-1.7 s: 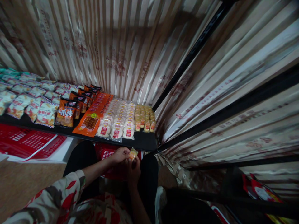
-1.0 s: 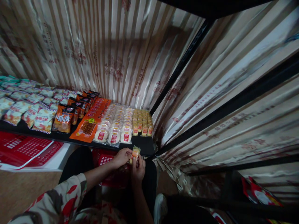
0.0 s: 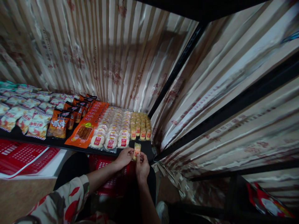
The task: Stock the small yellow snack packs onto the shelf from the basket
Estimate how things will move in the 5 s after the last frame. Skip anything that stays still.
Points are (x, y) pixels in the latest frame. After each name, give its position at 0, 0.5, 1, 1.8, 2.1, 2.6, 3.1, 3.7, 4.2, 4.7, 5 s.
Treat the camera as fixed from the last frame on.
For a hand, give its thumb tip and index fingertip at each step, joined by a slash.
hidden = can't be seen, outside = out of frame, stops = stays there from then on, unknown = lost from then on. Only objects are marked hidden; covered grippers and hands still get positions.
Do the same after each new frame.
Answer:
small yellow snack pack: (137, 151) (139, 146) (140, 144) (141, 139) (141, 137) (141, 134) stops
left hand: (133, 155)/(136, 154) (135, 152)/(137, 147) (135, 151)/(139, 146) (137, 145)/(140, 142) (137, 143)/(139, 139) (133, 142)/(136, 136) (132, 139)/(134, 133) stops
right hand: (139, 154)/(139, 153) (137, 152)/(140, 148) (138, 150)/(141, 145) (140, 144)/(143, 139) (139, 141)/(142, 137) (139, 138)/(143, 135) (139, 138)/(143, 134) (139, 138)/(142, 134) (139, 138)/(139, 135) stops

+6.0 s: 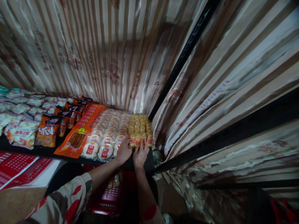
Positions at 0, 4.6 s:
left hand: (129, 147)/(133, 140) (114, 172)/(119, 174)

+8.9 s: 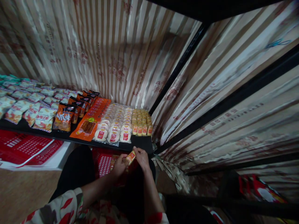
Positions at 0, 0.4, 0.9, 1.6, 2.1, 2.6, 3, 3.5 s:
small yellow snack pack: (130, 157) (133, 152) (134, 149) (138, 144) (140, 142) (138, 138) stops
left hand: (130, 160)/(129, 157) (131, 153)/(128, 150) (131, 147)/(131, 143) (137, 143)/(139, 138) (140, 141)/(141, 136) (135, 141)/(136, 134) stops
right hand: (135, 147)/(134, 155) (140, 146)/(136, 153) (141, 149)/(137, 149) (142, 150)/(141, 146) (139, 148)/(141, 143) (137, 141)/(139, 138) (137, 139)/(138, 135) (137, 139)/(138, 134)

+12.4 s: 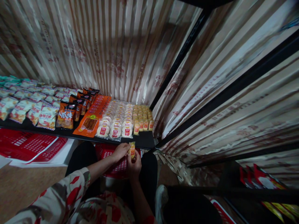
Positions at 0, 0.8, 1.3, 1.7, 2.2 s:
small yellow snack pack: (132, 151) (137, 147) (138, 146) (141, 143) (143, 138)
left hand: (130, 145)/(130, 150) (135, 148)/(134, 148) (136, 147)/(135, 148) (138, 144)/(138, 143) (138, 140)/(140, 138)
right hand: (130, 155)/(134, 150) (136, 151)/(139, 147) (137, 150)/(140, 146) (140, 146)/(143, 143) (142, 142)/(145, 139)

